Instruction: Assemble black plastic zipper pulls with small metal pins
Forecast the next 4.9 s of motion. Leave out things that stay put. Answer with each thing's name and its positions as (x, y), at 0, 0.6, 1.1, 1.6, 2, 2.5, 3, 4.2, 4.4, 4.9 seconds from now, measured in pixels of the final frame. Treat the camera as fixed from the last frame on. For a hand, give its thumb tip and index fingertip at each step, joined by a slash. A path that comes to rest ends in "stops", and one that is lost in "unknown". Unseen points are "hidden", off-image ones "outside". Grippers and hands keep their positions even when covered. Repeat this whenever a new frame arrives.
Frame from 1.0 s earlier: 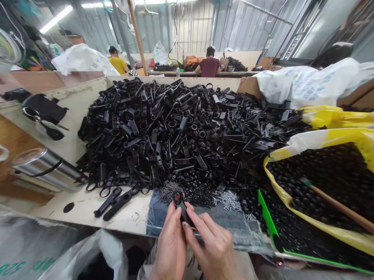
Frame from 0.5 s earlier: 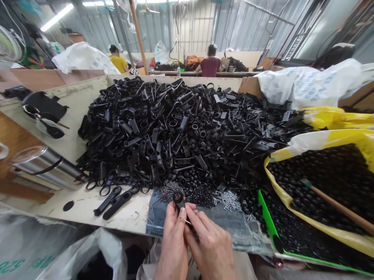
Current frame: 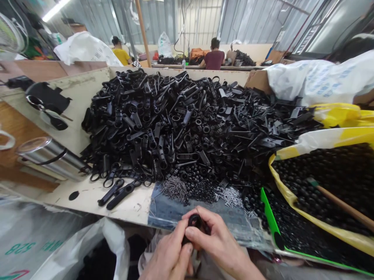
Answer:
black plastic zipper pull: (192, 227) (192, 227) (181, 222) (172, 217) (133, 201) (131, 196) stops
black plastic zipper pull: hidden hidden hidden hidden hidden (170, 180) (203, 247) (193, 221) (193, 223) (191, 232)
left hand: (191, 244)/(191, 217) (179, 235)/(183, 239) unknown

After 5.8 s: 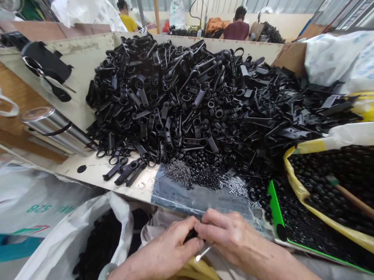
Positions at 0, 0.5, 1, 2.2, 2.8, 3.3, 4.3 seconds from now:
black plastic zipper pull: (192, 234) (193, 204) (183, 211) (175, 198) (169, 186) (179, 190) (180, 191)
thin metal pick tool: (203, 254) (209, 197) hidden (227, 205) (186, 188) (217, 200) (200, 192)
left hand: (204, 238)/(209, 231) (190, 212)/(195, 197) (197, 211)/(181, 197) (184, 199)/(182, 203) (171, 184)/(174, 185) (176, 190)/(185, 190) (177, 189)/(181, 192)
right hand: (204, 232)/(197, 232) (196, 200)/(188, 196) (192, 199)/(183, 196) (210, 201)/(205, 199) (191, 188)/(187, 189) (212, 196)/(210, 202) (202, 190)/(199, 196)

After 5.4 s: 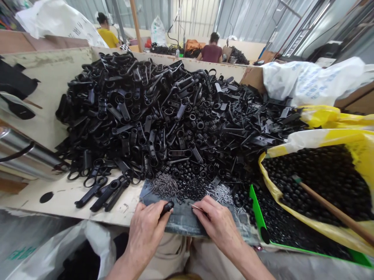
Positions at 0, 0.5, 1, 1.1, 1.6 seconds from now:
black plastic zipper pull: (167, 208) (171, 210) (177, 212) (178, 213) (173, 217)
thin metal pick tool: (196, 207) (213, 199) (208, 212) (210, 213) (204, 221)
right hand: (198, 207)/(193, 211) (194, 201)/(193, 198) (191, 210)/(189, 209) (192, 212)/(189, 211) (194, 217)/(189, 220)

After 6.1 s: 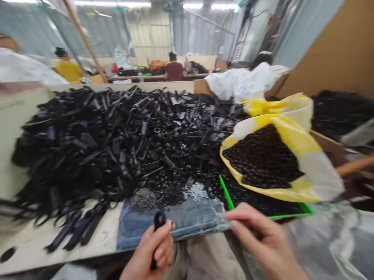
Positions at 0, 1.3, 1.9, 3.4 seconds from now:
black plastic zipper pull: (158, 229) (154, 236) (155, 232) (155, 231)
left hand: (168, 223)/(166, 236) (162, 243)/(162, 224) (160, 237)/(166, 232) (158, 228)/(164, 229)
right hand: (215, 226)/(210, 224) (162, 232)/(158, 231) (164, 233)/(156, 236) (173, 241)/(161, 234)

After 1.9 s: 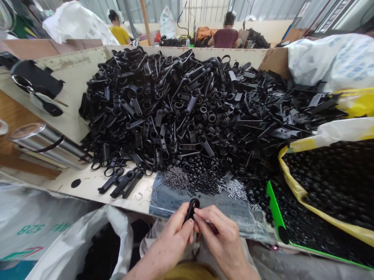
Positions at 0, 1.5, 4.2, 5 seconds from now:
left hand: (196, 219)/(200, 215) (193, 209)/(196, 210) unknown
right hand: (201, 217)/(193, 216) (204, 225)/(192, 213) unknown

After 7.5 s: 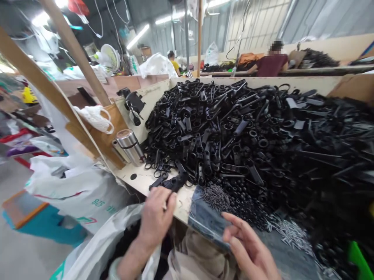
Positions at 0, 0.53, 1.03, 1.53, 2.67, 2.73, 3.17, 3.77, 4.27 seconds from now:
black plastic zipper pull: hidden hidden (202, 176) (239, 247) (227, 229) (226, 229) (239, 243) (240, 258) (244, 257)
thin metal pick tool: hidden (173, 163) hidden hidden (248, 180) (248, 178) (265, 240) (275, 260) hidden
left hand: (176, 196)/(176, 203) (171, 188)/(171, 179) (182, 193)/(181, 187) (252, 230)/(248, 222) (244, 217)/(234, 213) (243, 217)/(235, 211) (244, 215)/(250, 225) (252, 240)/(258, 247) (259, 264)/(262, 259)
right hand: (225, 229)/(219, 216) (175, 165)/(176, 161) (207, 174)/(205, 177) outside (248, 184)/(252, 191) (249, 184)/(252, 189) (255, 233)/(246, 229) (261, 251)/(255, 242) (267, 259)/(256, 256)

